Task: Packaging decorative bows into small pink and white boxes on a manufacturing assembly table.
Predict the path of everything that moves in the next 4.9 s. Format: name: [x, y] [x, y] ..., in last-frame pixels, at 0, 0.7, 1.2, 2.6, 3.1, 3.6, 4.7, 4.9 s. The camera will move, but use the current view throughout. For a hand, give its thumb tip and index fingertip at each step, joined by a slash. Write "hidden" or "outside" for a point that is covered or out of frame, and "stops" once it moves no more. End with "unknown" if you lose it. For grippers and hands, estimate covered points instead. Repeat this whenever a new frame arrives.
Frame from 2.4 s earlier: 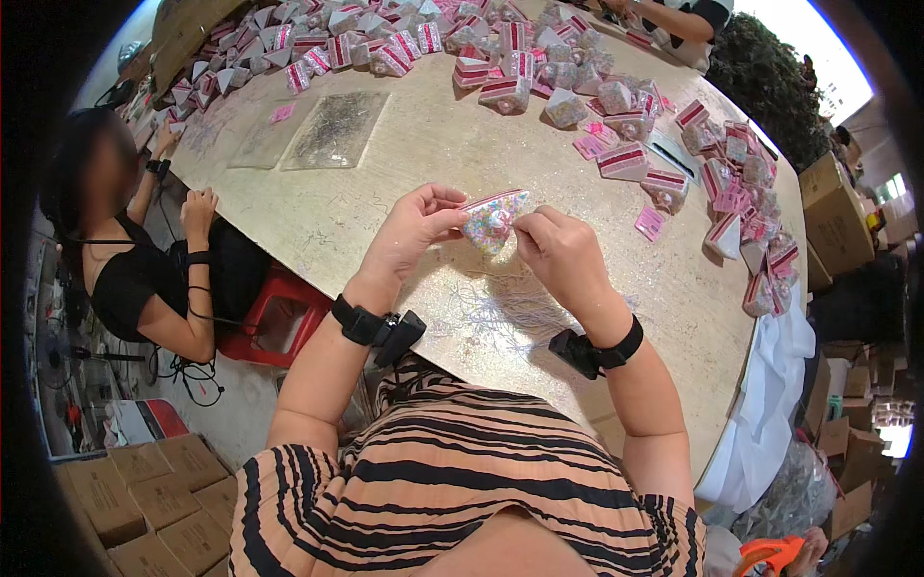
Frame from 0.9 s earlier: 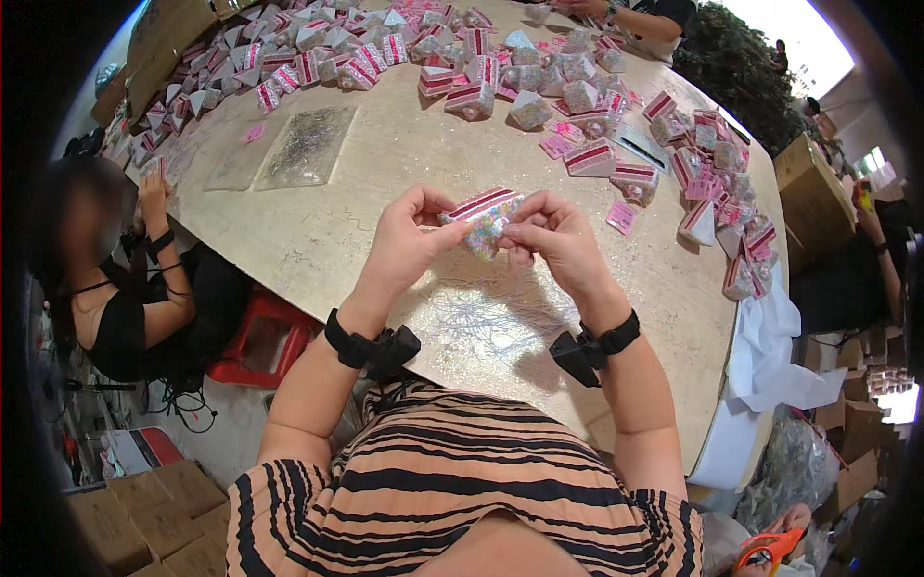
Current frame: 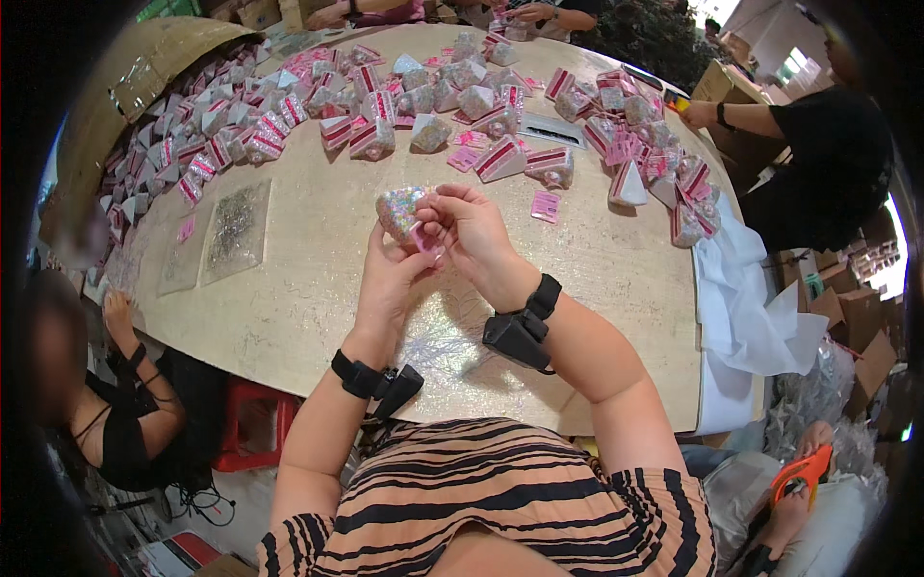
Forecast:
bunch of glittery cake-slice ornaments with pink tags: [404, 216] [431, 255] [403, 208] [418, 263] [415, 275] [402, 260] [397, 266] [386, 275]
pink and white cake-slice ornament: [550, 166] [550, 166] [550, 166] [431, 252] [427, 277] [415, 256] [412, 277] [410, 278]
pink and white cake-slice ornament: [500, 159] [500, 159] [500, 159] [500, 159] [518, 155] [494, 182] hidden hidden
pink and white cake-slice ornament: [430, 133] [430, 133] [430, 133] [430, 133] [430, 133] [430, 133] [430, 133] [447, 152]
left hand: [436, 248]/[400, 212] [423, 203]/[411, 190] [432, 199]/[407, 191] [423, 211]/[424, 198] [379, 208]/[396, 205] [406, 214]/[401, 205] [407, 220]/[399, 212] [412, 225]/[398, 214]
right hand: [436, 195]/[439, 187] [422, 219]/[418, 207] [539, 204]/[542, 204] [413, 199]/[410, 196] [456, 169]/[467, 164] [505, 149]/[495, 140] [472, 147]/[481, 140] [473, 115]/[477, 102]

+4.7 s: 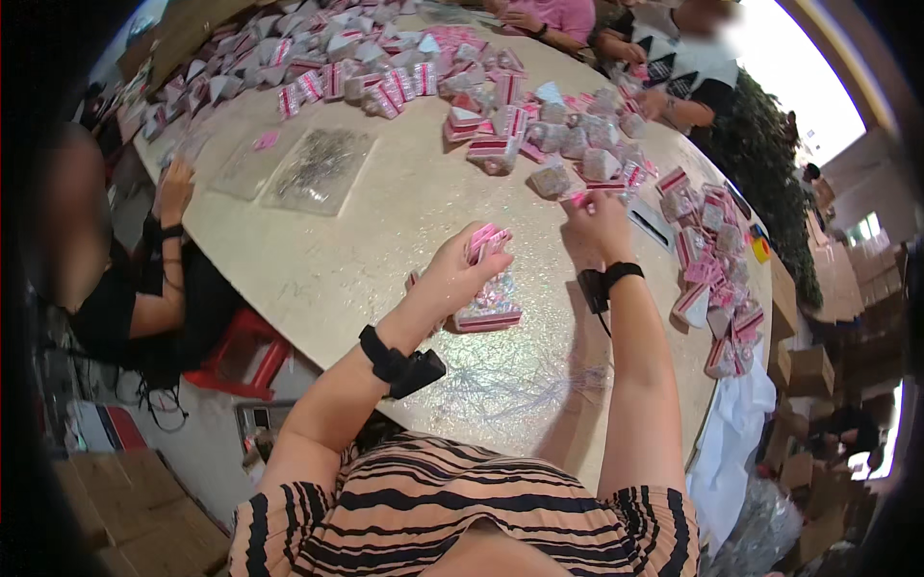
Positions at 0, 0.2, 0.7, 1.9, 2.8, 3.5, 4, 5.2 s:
bunch of glittery cake-slice ornaments with pink tags: [484, 296] [469, 298] [465, 314] [483, 304] [473, 295] [314, 296] [407, 291] [479, 331]
pink and white cake-slice ornament: [550, 179] [571, 208] [475, 337] [494, 316] [468, 318] hidden hidden hidden
left hand: [515, 259]/[507, 244] [519, 266]/[505, 246] [522, 275]/[509, 252] [512, 276]/[502, 245] [494, 265]/[490, 244] [269, 255]/[271, 226] [405, 238]/[398, 196] [509, 316]/[511, 286]
right hand: [583, 206]/[592, 203] [609, 187]/[617, 176] [508, 253]/[516, 240] [640, 214]/[648, 202] [546, 212]/[547, 192] [471, 239]/[471, 232] [589, 236]/[583, 228] [528, 281]/[527, 262]

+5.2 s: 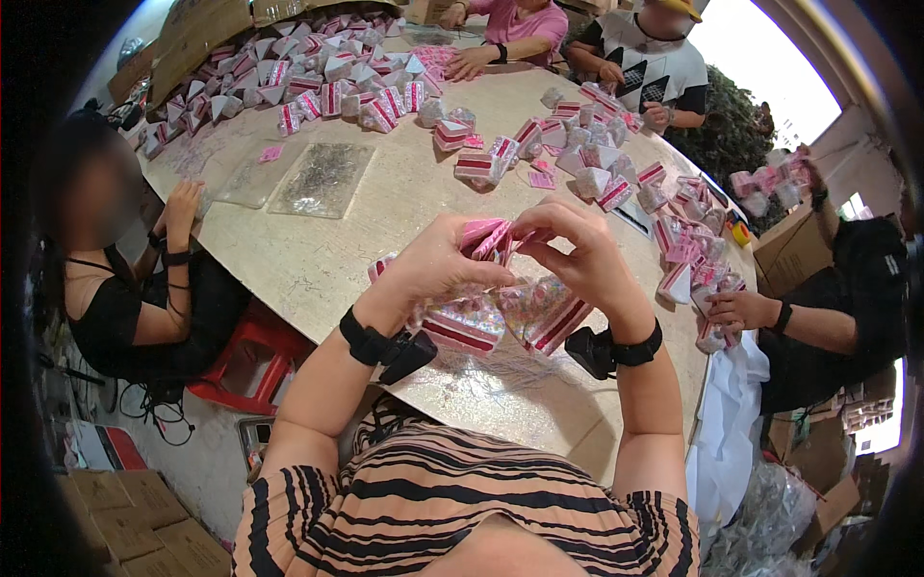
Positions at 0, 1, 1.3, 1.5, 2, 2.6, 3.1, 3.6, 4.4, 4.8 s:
bunch of glittery cake-slice ornaments with pink tags: [484, 296] [486, 301] [485, 298] [484, 299] [489, 303] [492, 299] [457, 281] [488, 297] [502, 305] [502, 317]
thin silver string: hidden hidden hidden hidden hidden hidden hidden [585, 342] [600, 308] [539, 267]
left hand: [509, 282]/[509, 257] [486, 197]/[525, 223] [479, 193]/[515, 214] [510, 236]/[518, 222] [495, 266]/[517, 247] [494, 229]/[505, 244] [444, 210]/[458, 221] [488, 229]/[497, 241] [511, 245]/[518, 254] [529, 269]/[534, 263]
right hand: [523, 248]/[521, 230] [498, 272]/[498, 192] [495, 269]/[493, 209] [493, 262]/[495, 211] [498, 254]/[492, 208] [579, 251]/[577, 213] [630, 371]/[631, 368] [612, 329]/[615, 326] [617, 290]/[615, 294] [550, 269]/[549, 271]

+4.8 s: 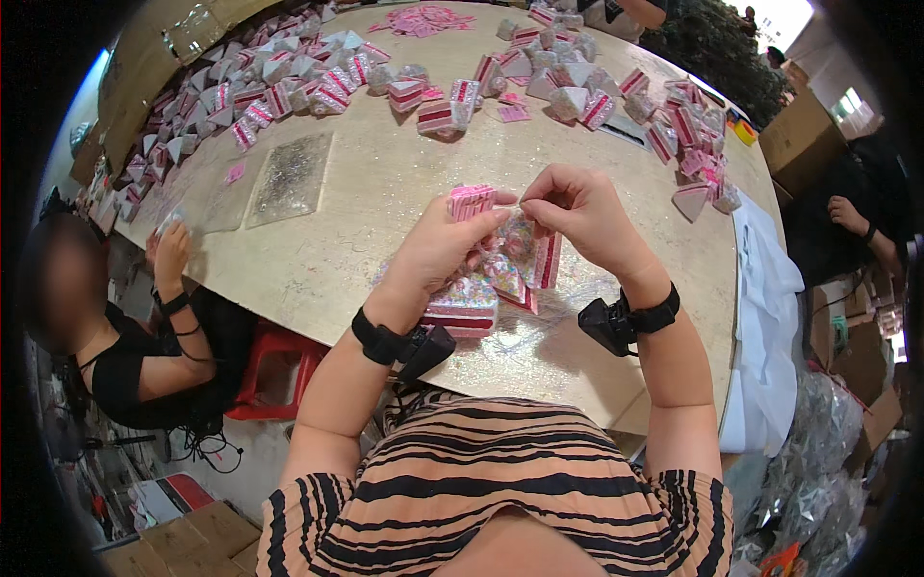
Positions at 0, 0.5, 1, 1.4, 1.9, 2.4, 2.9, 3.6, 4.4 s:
bunch of glittery cake-slice ornaments with pink tags: [491, 270] [478, 265] [469, 273] [472, 275] [460, 271] [473, 257] [484, 232] [491, 232] [498, 235]
thin silver string: [517, 206] [502, 197] [491, 201] [486, 204] [485, 204] [484, 160] [466, 149] [508, 159] [502, 178]
left hand: [507, 212]/[513, 204] [485, 199]/[493, 211] [486, 200]/[494, 210] [488, 202]/[498, 207] [493, 213]/[518, 184] [498, 193]/[506, 169] [466, 159]/[474, 155] [492, 147]/[493, 154] [499, 162]/[497, 166]
right hand: [529, 206]/[530, 208] [519, 203]/[520, 198] [507, 205]/[509, 203] [499, 223]/[507, 218] [494, 214]/[498, 203] [490, 144]/[492, 145] [473, 143]/[476, 140] [525, 159]/[522, 150] [649, 191]/[647, 195]

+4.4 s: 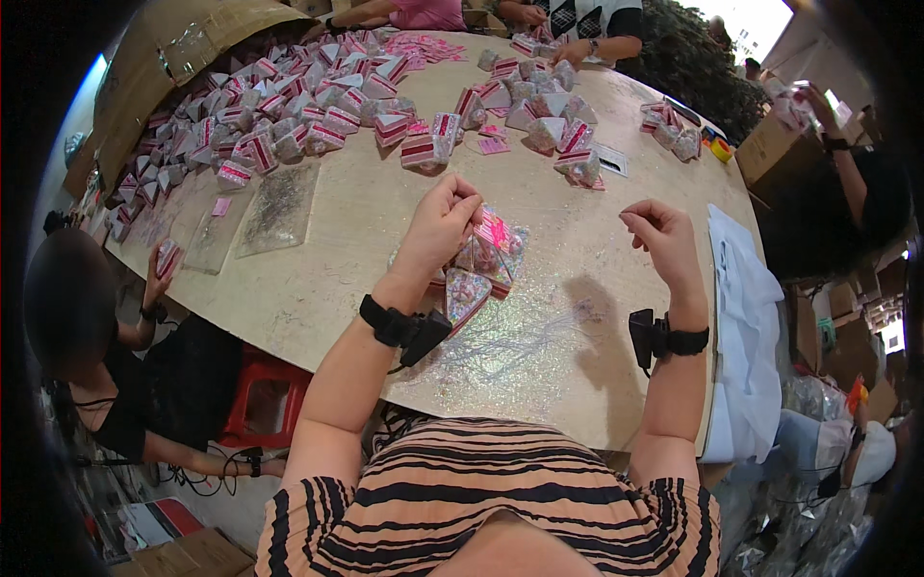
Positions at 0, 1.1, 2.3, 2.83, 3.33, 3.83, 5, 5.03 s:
thin silver string: [482, 212] [509, 198] [508, 197] [489, 212] [493, 204] [497, 214] [488, 194] [487, 192]
left hand: [480, 197]/[478, 201] [505, 196]/[504, 199] [498, 202]/[497, 208] [480, 202]/[491, 196] [484, 208]/[491, 209] [490, 215]/[494, 221] [473, 198]/[480, 194] [468, 195]/[474, 189]
right hand: [623, 218]/[622, 222] [518, 193]/[518, 195] [523, 180]/[518, 179] [497, 227]/[498, 221] [498, 205]/[497, 198] [506, 211]/[505, 202] [508, 148]/[506, 161] [523, 129]/[517, 140]

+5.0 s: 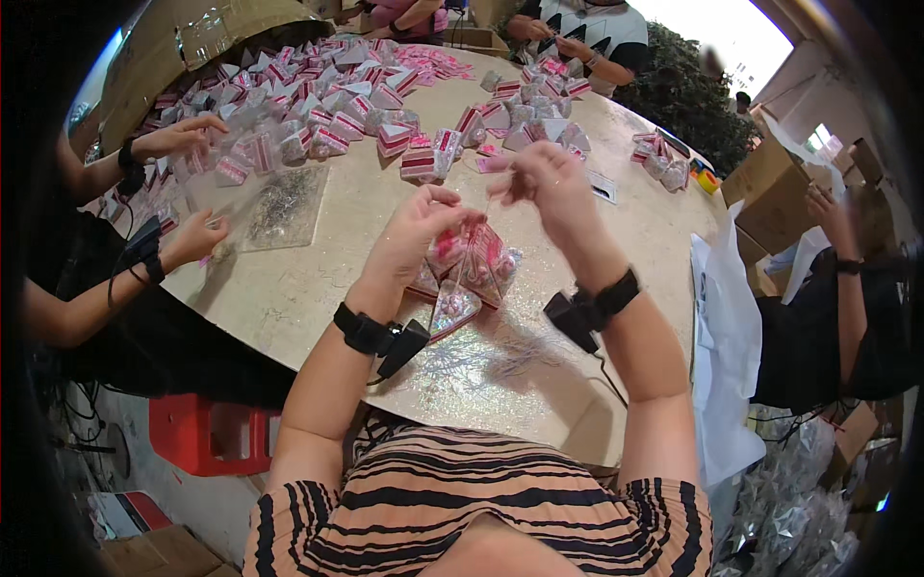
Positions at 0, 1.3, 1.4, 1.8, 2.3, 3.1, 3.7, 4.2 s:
bunch of glittery cake-slice ornaments with pink tags: [466, 271] [684, 223] stops
small bunch of cake-slice ornaments with pink tags: hidden [525, 180] [513, 178] [442, 229] [409, 262] [391, 234] [376, 249] [368, 246]
pink and white cake-slice ornament: [420, 164] [420, 164] [420, 164] [420, 164] [420, 159] [399, 209] [393, 239] [390, 246]
left hand: [468, 209]/[473, 204] [445, 221]/[476, 248] [448, 220]/[487, 253] [396, 208]/[426, 211] [333, 203]/[371, 198] [361, 208]/[378, 206] [358, 218]/[376, 212] [357, 223]/[362, 218]
right hand: [527, 151]/[520, 161] [541, 195]/[549, 164] [529, 192]/[536, 158] [473, 245]/[464, 203] [427, 170]/[438, 145] [419, 220]/[416, 178] [423, 144]/[422, 118] [444, 179]/[440, 167]

